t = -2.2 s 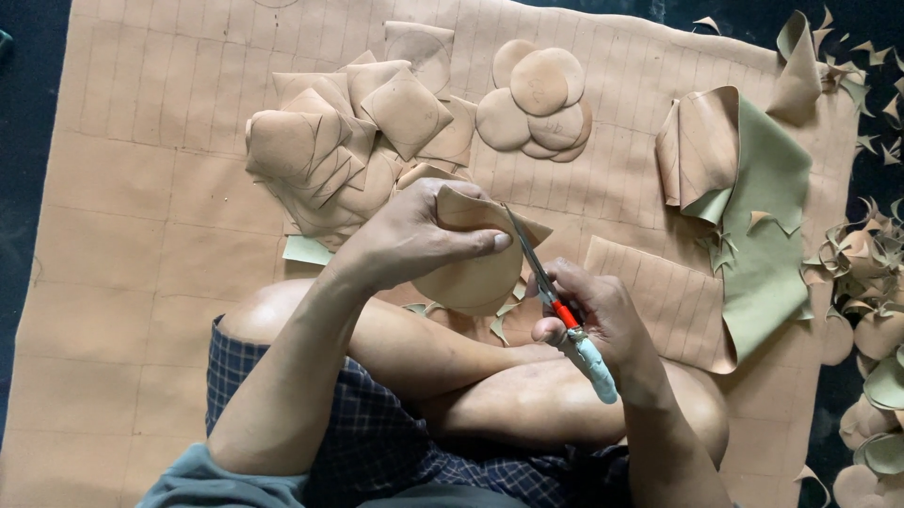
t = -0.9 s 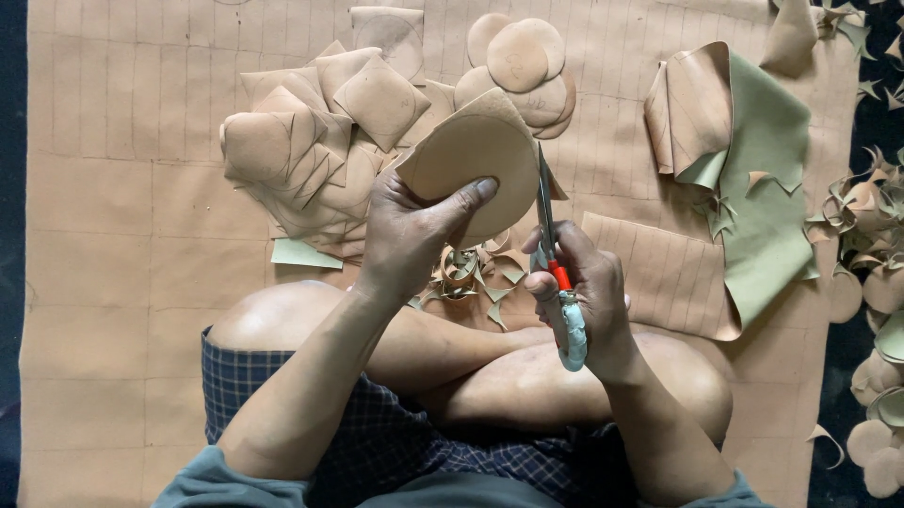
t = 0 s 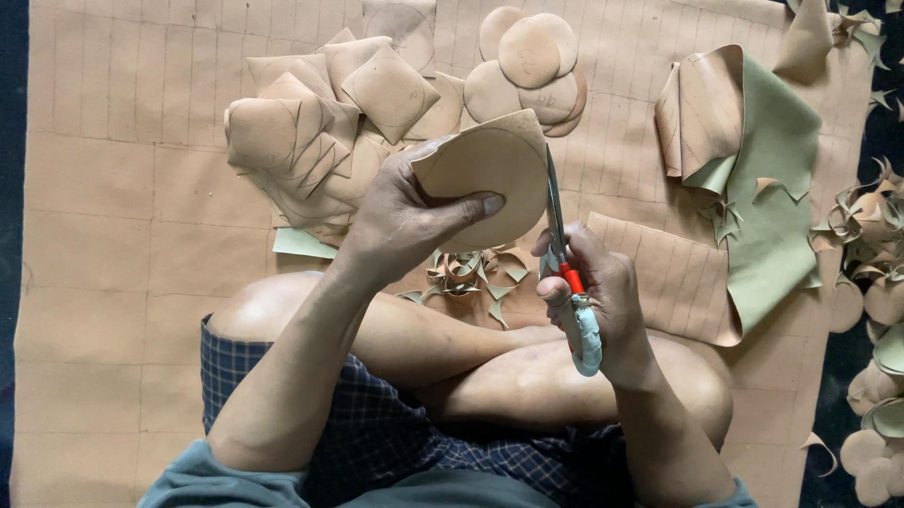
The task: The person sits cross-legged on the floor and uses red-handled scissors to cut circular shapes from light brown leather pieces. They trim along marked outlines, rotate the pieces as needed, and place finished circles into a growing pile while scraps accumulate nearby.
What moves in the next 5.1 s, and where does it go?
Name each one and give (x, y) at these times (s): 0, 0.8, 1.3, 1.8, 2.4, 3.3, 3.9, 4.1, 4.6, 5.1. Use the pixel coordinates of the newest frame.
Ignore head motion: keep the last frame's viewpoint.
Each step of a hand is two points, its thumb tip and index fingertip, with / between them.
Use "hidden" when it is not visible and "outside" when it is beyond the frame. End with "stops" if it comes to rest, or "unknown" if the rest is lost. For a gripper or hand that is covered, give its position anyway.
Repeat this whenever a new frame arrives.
red-handled scissors: (562, 261) (566, 257) (565, 260) (559, 263) (563, 266) (551, 281) (554, 290) (551, 291) (573, 248) (554, 255)
light brown leather piece, smaller circle: (484, 178) (502, 177) (502, 193) (499, 193) (496, 192) (468, 221) (460, 243) (459, 258) (506, 157) (493, 164)
left hand: (505, 207)/(499, 163) (500, 198)/(524, 177) (502, 211)/(528, 184) (499, 210)/(525, 178) (495, 213)/(523, 177) (460, 236)/(500, 215) (440, 257)/(497, 237) (432, 263)/(498, 255) (461, 162)/(462, 131) (506, 178)/(495, 137)
right hand: (537, 285)/(536, 257) (554, 271)/(542, 245) (549, 276)/(546, 258) (542, 281)/(539, 257) (549, 286)/(537, 259) (522, 298)/(528, 272) (525, 315)/(538, 294) (523, 327)/(531, 289) (556, 262)/(543, 245) (533, 274)/(528, 242)

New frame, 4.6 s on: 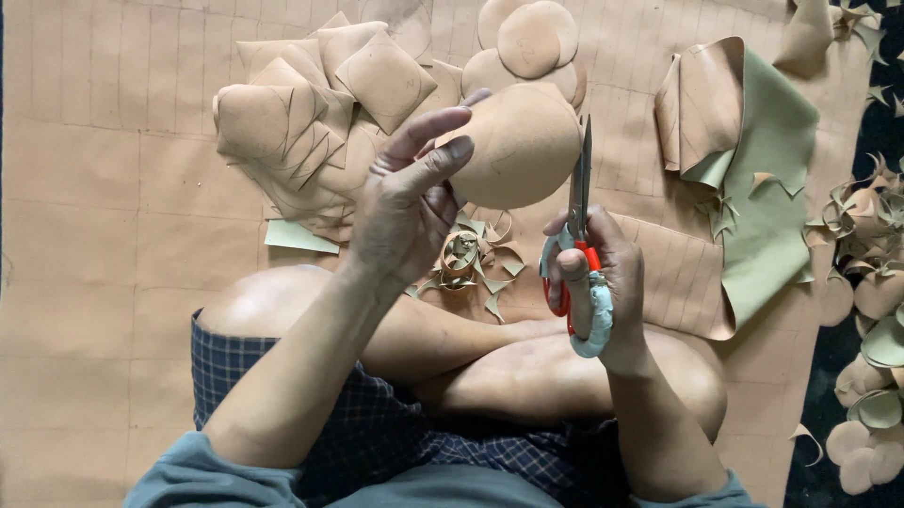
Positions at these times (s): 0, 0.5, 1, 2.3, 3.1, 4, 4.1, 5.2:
red-handled scissors: (579, 240) (559, 246) (570, 248) (575, 260) (572, 271) (598, 233) (601, 227) (565, 247)
light brown leather piece, smaller circle: (513, 145) (499, 153) (501, 156) (500, 167) (487, 188) (501, 242) (511, 242) (515, 182)
left hand: (466, 150)/(467, 118) (511, 168)/(501, 125) (519, 179)/(508, 121) (496, 195)/(524, 148) (470, 210)/(523, 177) (465, 251)/(511, 255) (499, 261)/(524, 266) (519, 181)/(524, 146)
right hand: (563, 254)/(548, 236) (539, 266)/(532, 234) (547, 271)/(541, 240) (553, 272)/(547, 253) (545, 279)/(545, 261) (540, 263)/(558, 224) (540, 247)/(562, 218) (544, 275)/(539, 238)

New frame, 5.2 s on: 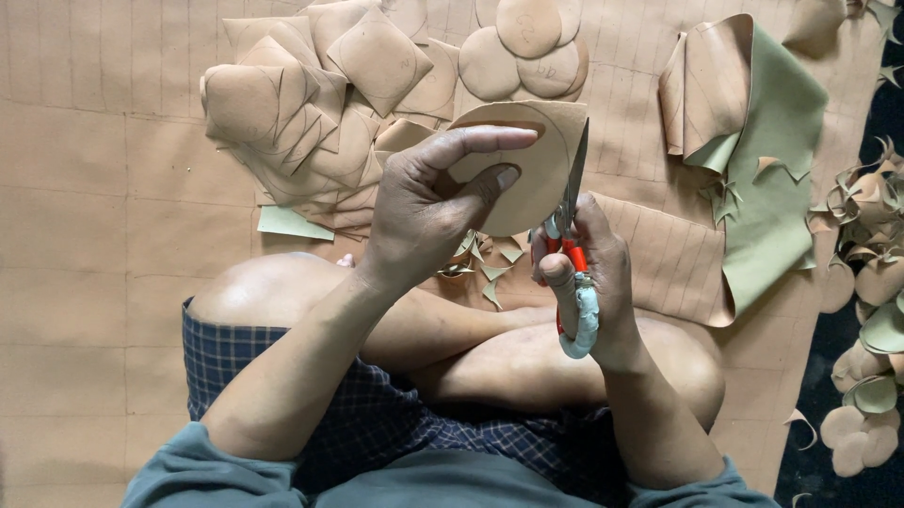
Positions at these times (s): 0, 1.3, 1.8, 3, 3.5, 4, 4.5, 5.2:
red-handled scissors: (566, 234) (560, 253) (570, 261) (571, 259) (569, 256) (566, 260) (633, 200) (635, 180)
light brown leather piece, smaller circle: (516, 167) (486, 193) (482, 191) (488, 193) (482, 192) (477, 198) (463, 260) (529, 58)
light brown leather piece marked 8: (403, 140) (403, 140) (403, 140) (403, 140) (403, 140) (403, 140) (403, 140) (423, 153)
left hand: (520, 166)/(525, 128) (488, 198)/(516, 179) (482, 194)/(487, 142) (490, 182)/(485, 160) (483, 181)/(502, 134) (483, 186)/(496, 141) (469, 248)/(484, 219) (397, 163)/(393, 115)
right hand: (545, 263)/(540, 225) (537, 265)/(536, 245) (542, 272)/(545, 258) (543, 270)/(547, 255) (535, 267)/(547, 256) (535, 276)/(544, 259) (610, 202)/(599, 187) (607, 179)/(609, 173)

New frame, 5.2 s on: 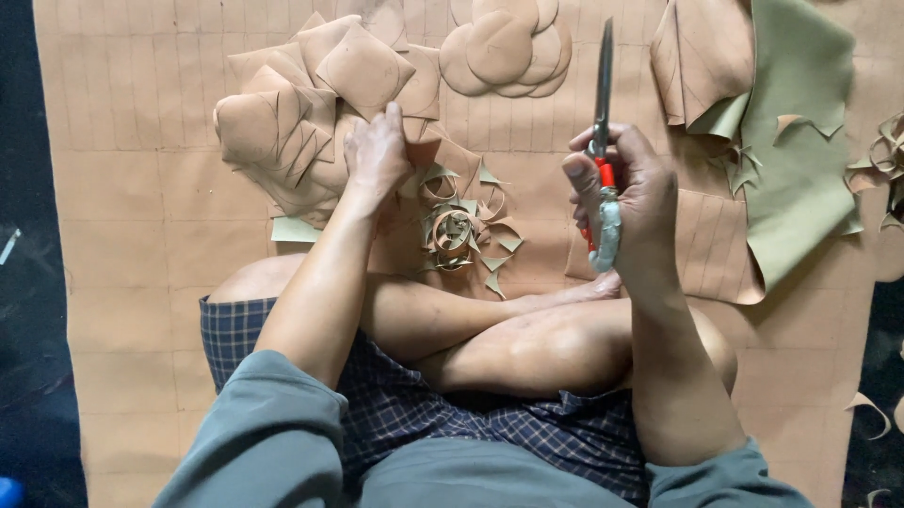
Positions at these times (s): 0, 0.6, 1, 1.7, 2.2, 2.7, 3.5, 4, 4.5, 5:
red-handled scissors: (600, 152) (570, 163) (680, 146) (547, 206) (554, 212) (552, 221) (544, 228) (549, 234) (549, 215) (547, 223)
light brown leather piece marked 8: (411, 152) (493, 216) (539, 163) (435, 117) (427, 133) (411, 148) (377, 171) (365, 181) (404, 148) (411, 162)
left hand: (402, 167)/(393, 122) (510, 192)/(521, 124) (512, 167)/(521, 151) (468, 137)/(481, 94) (474, 147)/(495, 113) (469, 161)/(497, 132) (447, 180)/(487, 163) (444, 189)/(480, 179) (472, 163)/(474, 143) (467, 171)/(486, 131)
right hand: (567, 154)/(577, 149) (533, 178)/(550, 141) (619, 153)/(660, 137) (527, 218)/(529, 194) (527, 219)/(535, 208) (522, 227)/(533, 218) (516, 243)/(523, 227) (528, 243)/(525, 231) (520, 229)/(531, 220) (516, 233)/(524, 217)

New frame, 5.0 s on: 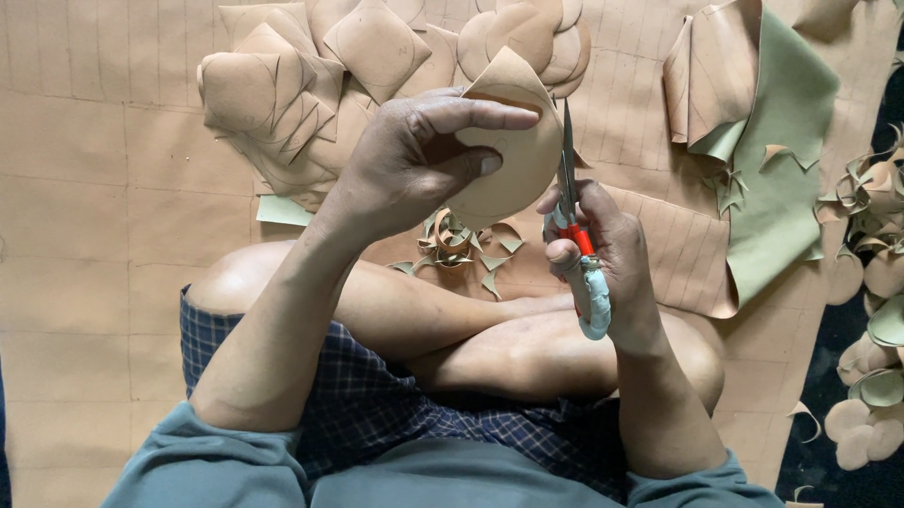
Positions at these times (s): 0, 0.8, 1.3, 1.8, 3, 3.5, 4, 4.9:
light brown leather piece marked 8: (497, 144) (491, 152) (483, 164) (493, 145) (510, 159) (521, 144) (506, 135) (494, 160)
left hand: (498, 159)/(527, 120) (492, 163)/(521, 133) (487, 175)/(517, 150) (495, 154)/(496, 133) (511, 171)/(531, 151) (522, 160)/(530, 150) (505, 139)/(518, 114) (499, 167)/(520, 148)
right hand: (541, 228)/(544, 212) (543, 243)/(546, 229) (539, 240)/(548, 236) (552, 234)/(549, 225) (546, 241)/(551, 219) (564, 231)/(555, 213) (550, 234)/(545, 218) (542, 242)/(546, 225)

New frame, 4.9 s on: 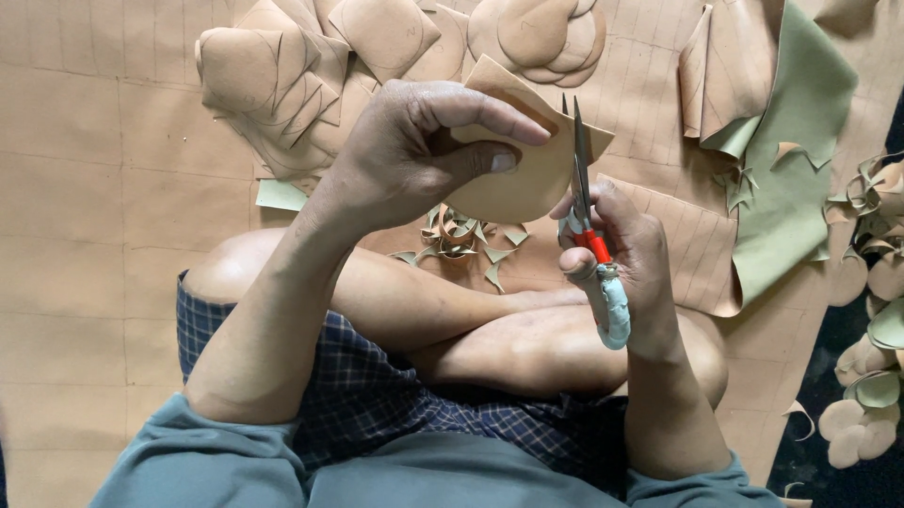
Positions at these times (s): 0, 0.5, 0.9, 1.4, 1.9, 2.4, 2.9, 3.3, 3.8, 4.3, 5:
red-handled scissors: (586, 227) (590, 240) (586, 240) (590, 250) (597, 206) (685, 188) (700, 195) (594, 200) (611, 205) (615, 207) (612, 220)
light brown leather piece marked 8: (511, 148) (501, 164) (494, 172) (487, 173) (503, 220) (587, 124) (582, 155) (551, 104) (561, 112) (560, 113) (548, 112)
left hand: (516, 156)/(540, 136) (510, 169)/(534, 152) (510, 176)/(531, 163) (503, 172)/(524, 158) (519, 228)/(536, 225) (572, 170)/(585, 165) (581, 180)/(600, 165) (548, 132)/(562, 87) (560, 142)/(575, 95) (557, 144)/(582, 95) (536, 142)/(570, 102)
right hand: (555, 236)/(558, 218) (558, 247)/(559, 230) (554, 249)/(559, 235) (574, 259)/(562, 243) (548, 229)/(566, 195) (609, 179)/(653, 172) (626, 181)/(677, 165) (585, 231)/(566, 191) (591, 223)/(586, 203) (597, 219)/(583, 197) (594, 239)/(582, 210)

